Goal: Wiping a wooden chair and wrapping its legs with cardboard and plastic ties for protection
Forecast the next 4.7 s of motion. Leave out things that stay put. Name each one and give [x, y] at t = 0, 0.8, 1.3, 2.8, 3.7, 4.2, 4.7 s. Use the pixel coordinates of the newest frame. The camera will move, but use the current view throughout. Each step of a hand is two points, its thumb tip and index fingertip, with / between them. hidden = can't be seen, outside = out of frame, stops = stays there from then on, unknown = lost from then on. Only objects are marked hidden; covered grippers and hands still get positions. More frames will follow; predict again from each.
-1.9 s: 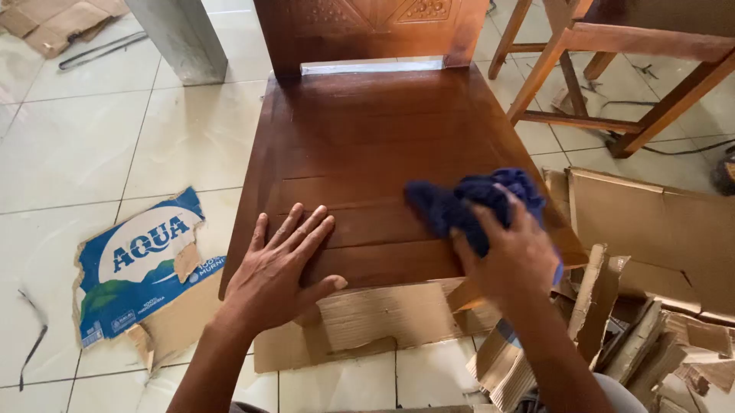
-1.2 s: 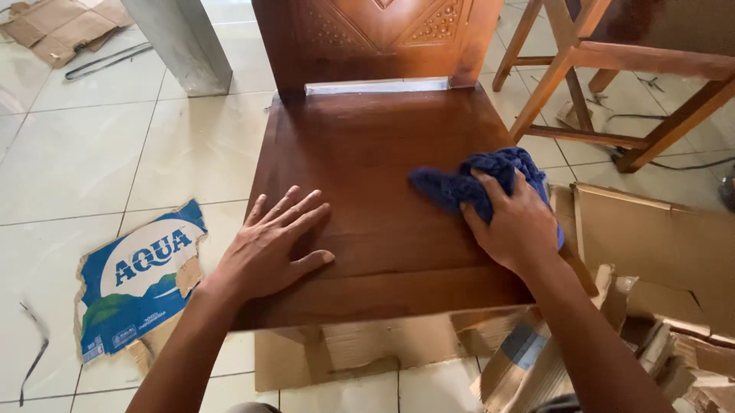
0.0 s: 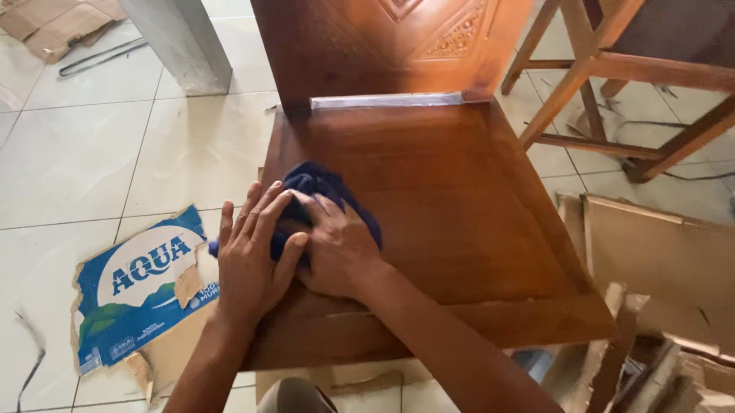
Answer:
carved wooden chair: [402, 184] [410, 210] [409, 207] [393, 217] [392, 199] [387, 192] [386, 194]
blue cloth: [316, 204] [534, 305] [529, 304] [513, 244] [497, 254] [470, 272] [437, 314]
left hand: [309, 238]/[290, 192] [384, 382]/[379, 303] [342, 391]/[355, 303] [389, 396]/[420, 343] [451, 382]/[455, 324] [472, 394]/[465, 326] [354, 299]/[312, 262]
right hand: [294, 259]/[285, 227] [506, 344]/[526, 306] [501, 335]/[525, 306] [500, 275]/[524, 250] [494, 273]/[518, 254] [461, 303]/[469, 273] [431, 356]/[442, 320]

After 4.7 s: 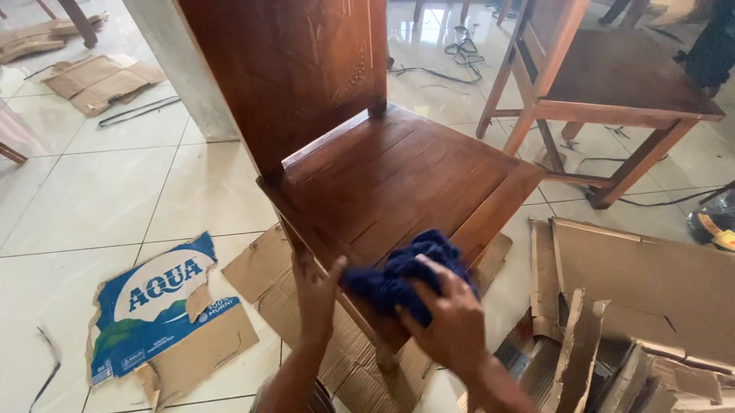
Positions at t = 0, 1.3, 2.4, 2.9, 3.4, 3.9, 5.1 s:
carved wooden chair: [367, 184] [366, 188] [361, 188] [362, 171] [358, 164] [357, 179] [363, 188]
blue cloth: [408, 273] [444, 230] [419, 190] [335, 198] [363, 163] [358, 126] [448, 280]
left hand: [343, 263]/[311, 239] [348, 275]/[294, 246] [342, 256]/[332, 221] [323, 240]/[309, 205] [332, 198]/[331, 186] [323, 192]/[319, 179] [424, 290]/[425, 250]
right hand: [404, 307]/[411, 277] [425, 254]/[443, 232] [408, 213]/[416, 189] [339, 233]/[331, 208] [366, 197]/[362, 168] [345, 149]/[356, 133] [422, 323]/[436, 303]

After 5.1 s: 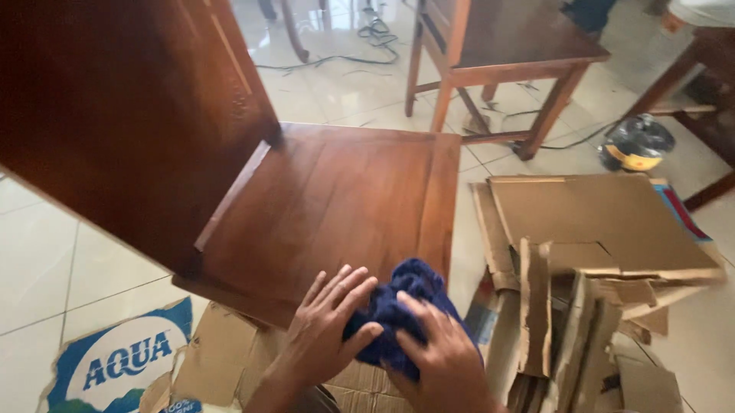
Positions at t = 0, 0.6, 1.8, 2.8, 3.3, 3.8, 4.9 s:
blue cloth: [402, 307] [460, 373] outside stops
folded cardboard strip: [534, 307] [534, 307] [544, 298] [463, 361] [467, 402] [403, 374] [406, 379]
left hand: [380, 328]/[372, 282] outside [453, 410]/[449, 401] [456, 372]/[445, 350] outside/[442, 388] [414, 384]/[388, 371] [401, 391]/[384, 356]
right hand: [386, 361]/[396, 334] [466, 403]/[465, 370] [512, 354]/[518, 344] outside/[445, 399] [449, 406]/[445, 391] [418, 376]/[417, 345] [406, 395]/[417, 348]

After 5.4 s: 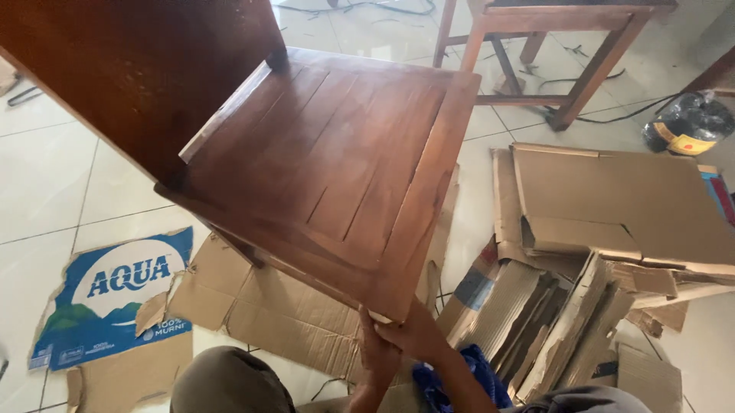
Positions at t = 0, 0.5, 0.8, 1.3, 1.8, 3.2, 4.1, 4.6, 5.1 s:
left hand: [395, 324]/[371, 298] [395, 321]/[388, 310] [394, 326]/[394, 317] [389, 321]/[381, 310] [379, 313]/[372, 289] [261, 395]/[249, 387] outside outside outside
right hand: [383, 329]/[382, 296] [368, 318]/[384, 289] [375, 324]/[385, 293] [369, 323]/[375, 299] [362, 315]/[370, 300] [310, 387]/[310, 390] outside outside outside

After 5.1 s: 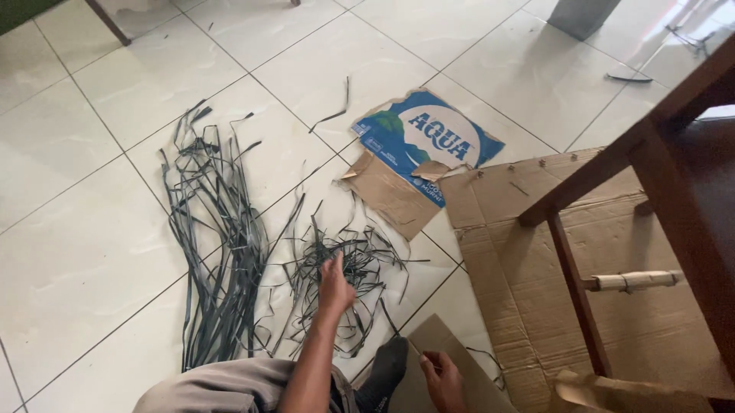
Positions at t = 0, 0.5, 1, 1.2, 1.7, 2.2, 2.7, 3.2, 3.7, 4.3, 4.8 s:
folded cardboard strip: [620, 394] [620, 394] [620, 394] [620, 394] outside [642, 407] [650, 410] [646, 409] [636, 401] [620, 400] outside
bunch of short black plastic ties: [342, 275] [365, 263] stops
single thin plastic tie: hidden [393, 260] [545, 339] [587, 384] outside outside outside outside outside [663, 400] outside
left hand: [341, 287]/[340, 254] [389, 277]/[401, 249] [533, 352]/[532, 338] [570, 375]/[578, 381] outside/[674, 375] outside outside outside/[722, 410] outside/[695, 377] [671, 391]/[675, 390] outside
right hand: [424, 358]/[424, 359] [455, 340]/[447, 336] [540, 349]/[542, 330] [590, 386]/[579, 396] outside outside outside outside outside outside outside

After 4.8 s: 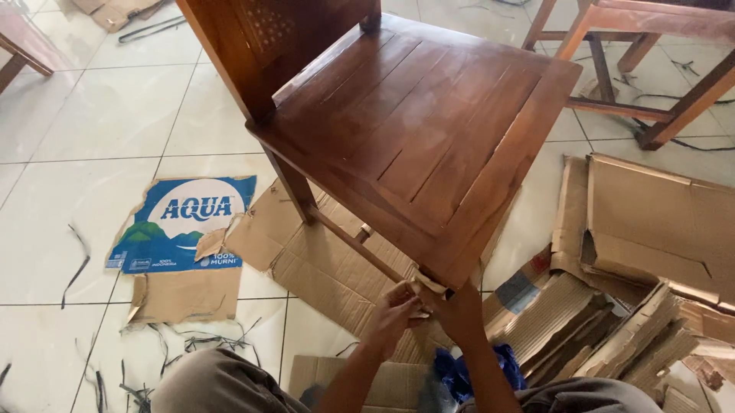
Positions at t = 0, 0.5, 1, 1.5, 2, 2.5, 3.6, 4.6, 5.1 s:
single thin plastic tie: [418, 296] [430, 300] [431, 304] [431, 301] [438, 308] [439, 313] [428, 306] [426, 299] [426, 298]
left hand: [419, 295]/[422, 293] [423, 295]/[426, 292] [425, 297]/[428, 296] [428, 305]/[432, 303] [437, 305]/[439, 306] [439, 310]/[443, 304] [424, 313]/[426, 322] [415, 303]/[420, 302] [435, 305]/[410, 278]
right hand: [418, 290]/[434, 267] [433, 300]/[452, 293] [436, 299]/[444, 291] [435, 300]/[439, 288] [443, 329]/[442, 315] [440, 338]/[439, 324] [435, 304]/[431, 299] [436, 310]/[436, 302] [442, 308]/[441, 295]

